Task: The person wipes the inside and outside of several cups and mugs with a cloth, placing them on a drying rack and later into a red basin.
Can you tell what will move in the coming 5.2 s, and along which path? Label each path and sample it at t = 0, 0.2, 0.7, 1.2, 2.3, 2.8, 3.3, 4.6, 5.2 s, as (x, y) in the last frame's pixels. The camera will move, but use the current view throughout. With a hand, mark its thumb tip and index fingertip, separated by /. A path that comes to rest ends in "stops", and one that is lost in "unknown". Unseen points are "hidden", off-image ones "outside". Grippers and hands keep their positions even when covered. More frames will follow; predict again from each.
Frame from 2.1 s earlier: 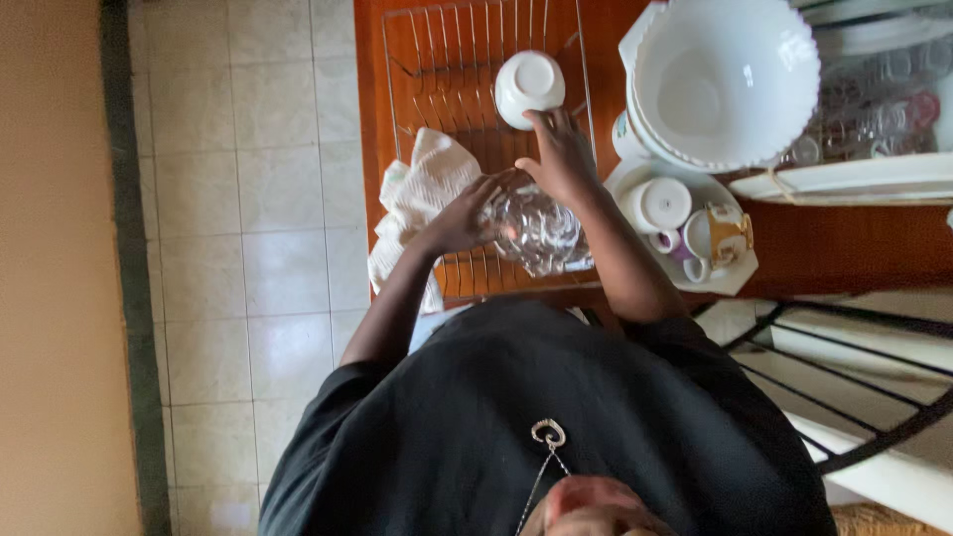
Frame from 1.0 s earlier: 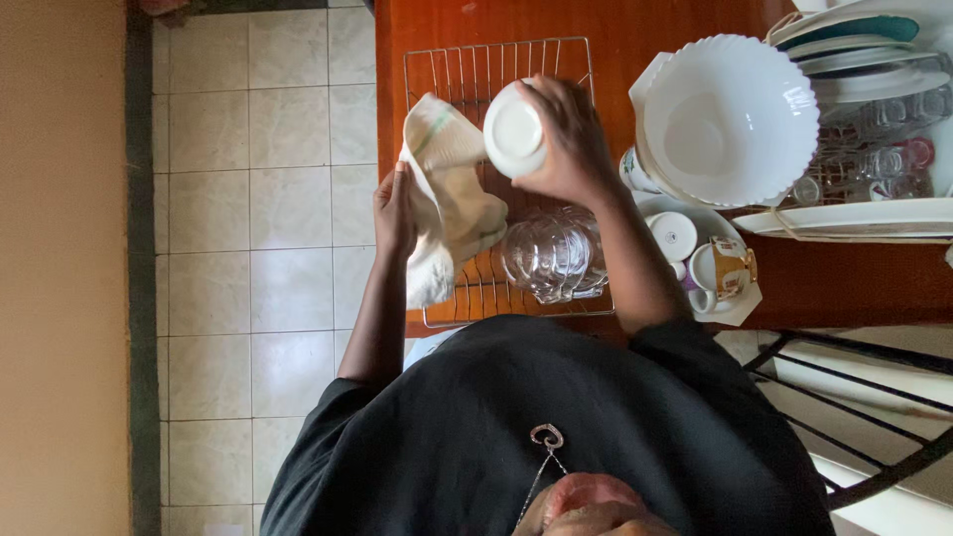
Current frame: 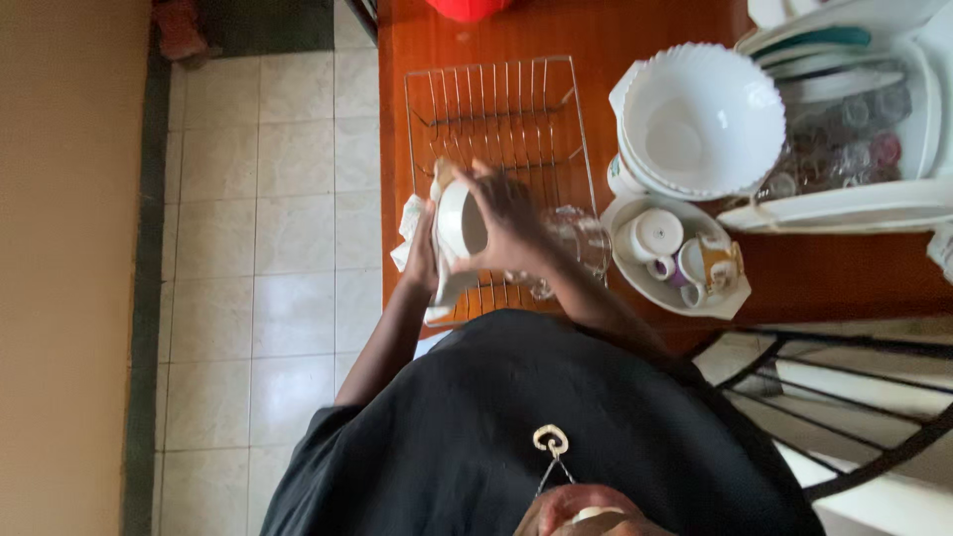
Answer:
small white bowl: (462, 223) (462, 236) (478, 220) (482, 218) (487, 173) (475, 186) (495, 197) (500, 156) (488, 190)
white dish cloth: (432, 238) (433, 251) (426, 230) (430, 214) (471, 196) (427, 202) (451, 213) (456, 219) (457, 248)
left hand: (428, 206)/(458, 198) (423, 216)/(457, 209) (454, 246)/(444, 210) (437, 239)/(446, 215) (428, 186)/(454, 174) (438, 180)/(448, 171) (500, 249)/(506, 225) (496, 204)/(495, 190) (422, 176)/(458, 174)
right hand: (458, 275)/(460, 171) (460, 285)/(448, 192) (465, 266)/(469, 188) (497, 203)/(479, 193) (510, 188)/(512, 135) (451, 240)/(475, 152) (500, 233)/(493, 152) (481, 211)/(505, 142) (485, 234)/(525, 148)

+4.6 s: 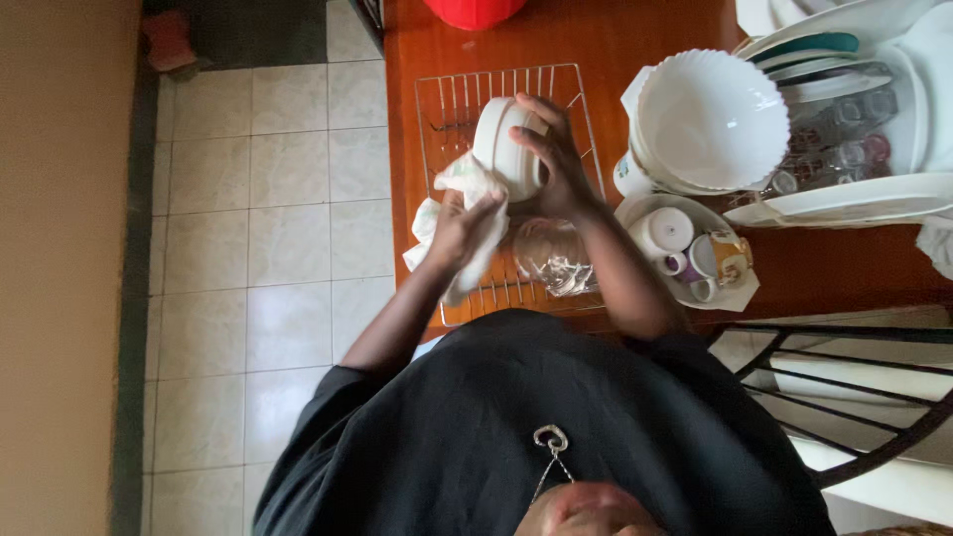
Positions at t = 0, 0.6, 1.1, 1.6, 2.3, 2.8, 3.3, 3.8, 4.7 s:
small white bowl: (509, 147) (496, 184) (497, 193) (499, 192) (525, 198) (505, 199) (580, 183) (545, 203) (578, 192)
white dish cloth: (463, 213) (465, 243) (460, 242) (443, 215) (457, 163) (465, 161) (457, 209) (484, 196) (510, 209)
left hand: (502, 200)/(500, 186) (428, 171)/(463, 170) (462, 171)/(472, 174) (466, 222)/(475, 220) (428, 184)/(464, 166) (493, 212)/(494, 180) (378, 176)/(410, 163) (494, 201)/(499, 177) (542, 237)/(560, 240)
right hand: (489, 204)/(514, 133) (494, 227)/(532, 142) (498, 216)/(516, 133) (498, 218)/(493, 185) (528, 251)/(521, 166) (540, 196)/(490, 174) (642, 190)/(570, 144) (608, 214)/(563, 167) (569, 222)/(592, 150)

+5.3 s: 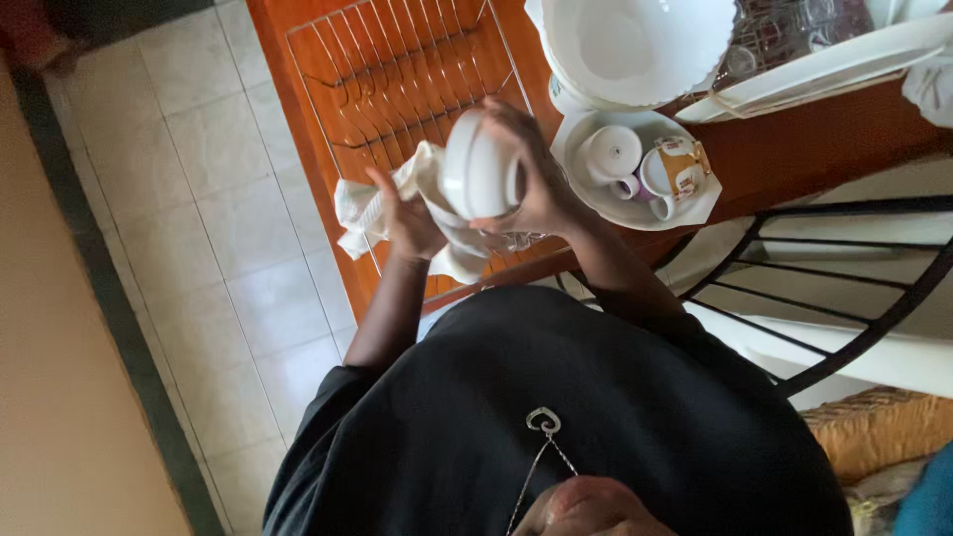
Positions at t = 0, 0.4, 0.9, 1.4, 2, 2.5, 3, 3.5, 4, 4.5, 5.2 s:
small white bowl: (484, 165) (474, 158) (497, 151) (479, 157) (442, 178) (431, 186) (426, 182) (424, 189) (420, 194) (535, 243) (535, 243)
white dish cloth: (424, 208) (416, 214) (426, 183) (409, 215) (347, 158) (365, 156) (366, 158) (358, 158) (352, 161) (323, 155) (277, 186)
left hand: (367, 176)/(448, 148) (399, 199)/(445, 176) (455, 227)/(474, 209) (423, 226)/(388, 196) (361, 177)/(332, 160) (370, 176)/(359, 163) (370, 177)/(366, 169) (355, 176)/(357, 167) (347, 180)/(341, 169) (339, 180)/(328, 164) (267, 213)/(279, 188)
right hand: (470, 228)/(495, 120) (479, 206)/(470, 99) (551, 134)/(492, 98) (506, 164)/(486, 119) (439, 228)/(443, 135) (449, 214)/(406, 176) (437, 199)/(399, 167) (445, 228)/(396, 161) (427, 238)/(404, 155) (363, 223)/(350, 146) (271, 245)/(280, 169)

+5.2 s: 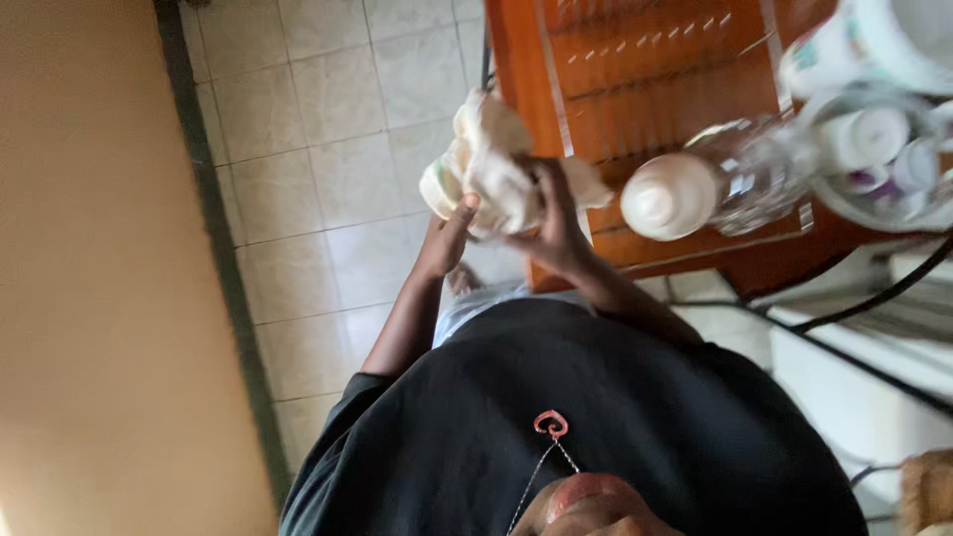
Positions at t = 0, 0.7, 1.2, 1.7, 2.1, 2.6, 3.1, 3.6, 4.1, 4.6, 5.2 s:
white dish cloth: (491, 171) (575, 175) (618, 73) (628, 61) (635, 52) (610, 31) (603, 13) (594, 20) (509, 182) (473, 240) (710, 52)
metal chair with wooden seat: hidden hidden outside outside outside outside outside outside (533, 51) (540, 106) (573, 81)
left hand: (468, 195)/(470, 171) (440, 164)/(457, 157) outside outside outside outside outside outside (442, 130)/(434, 104) (405, 177)/(384, 150) (628, 31)/outside
right hand: (488, 231)/(520, 158) (641, 189)/(677, 165) (788, 7)/(766, 14) unknown

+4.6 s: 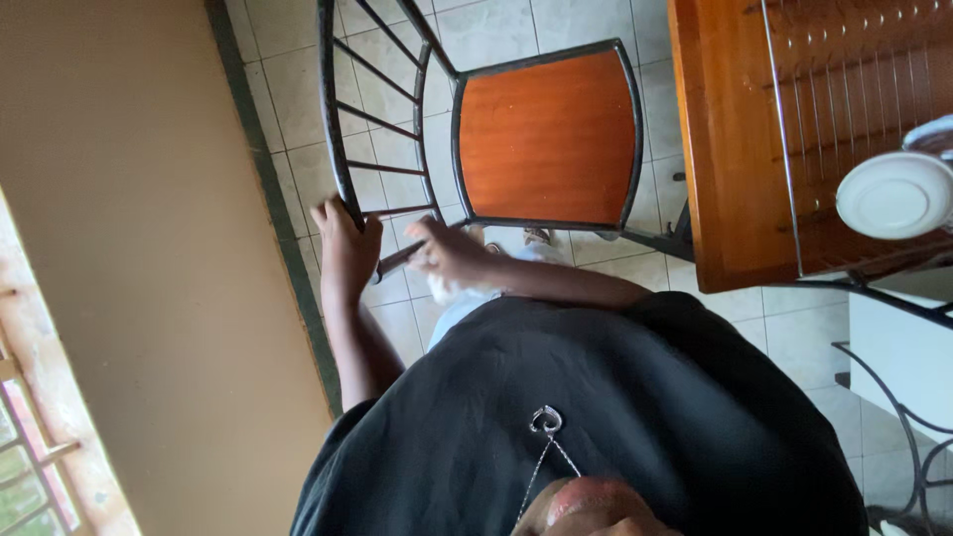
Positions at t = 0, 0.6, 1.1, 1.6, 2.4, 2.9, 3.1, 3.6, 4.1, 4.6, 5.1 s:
white dish cloth: (442, 271) (646, 79) outside outside outside (709, 17) outside (712, 72) (690, 137) (646, 199) (627, 172)
red basin of cups: outside outside outside outside outside outside outside outside outside (598, 47) (573, 29)
metal chair with wooden seat: (499, 137) (517, 116) stops
white mug with orange pattern: outside outside outside outside outside outside outside (636, 23) (608, 113) (594, 168) (577, 154)
left hand: (368, 217)/(346, 193) (562, 66)/(570, 32) outside outside outside outside outside outside (471, 76)/(441, 9) (470, 109)/(457, 67) (460, 103)/(450, 68)
right hand: (412, 262)/(411, 232) outside outside outside outside outside outside outside (714, 54)/(710, 32) (675, 132)/(672, 119) (647, 110)/(645, 102)

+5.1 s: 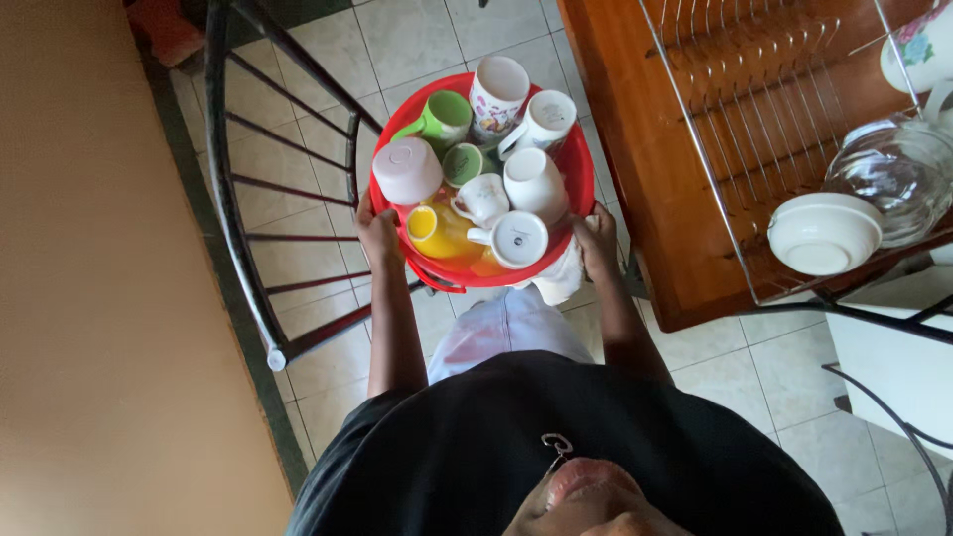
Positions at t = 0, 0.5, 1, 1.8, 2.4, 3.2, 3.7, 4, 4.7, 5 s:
white dish cloth: (560, 274) (554, 285) (547, 260) (540, 241) (501, 253) (551, 235) (588, 205) (536, 260) (517, 314) (538, 272)
red basin of cups: (481, 179) (482, 211) (518, 285) stops
white mug with orange pattern: (518, 240) (516, 255) (516, 246) (522, 247) (486, 254) (504, 230) (470, 200) (492, 227) (514, 265) (515, 252)
left hand: (393, 214)/(380, 180) (407, 232)/(392, 207) (502, 256)/(502, 235) (498, 255)/(486, 241) (449, 230)/(453, 220) (451, 212)/(458, 202) (460, 216)/(473, 211) (452, 232)/(469, 230) (463, 235)/(485, 212) (491, 246)/(466, 198)
right hand: (572, 217)/(571, 207) (567, 229)/(570, 218) (550, 244)/(560, 224) (552, 219)/(567, 194) (536, 253)/(538, 220) (569, 217)/(571, 189) (612, 182)/(589, 168) (533, 260)/(524, 236) (526, 275)/(518, 262) (524, 295)/(515, 271)

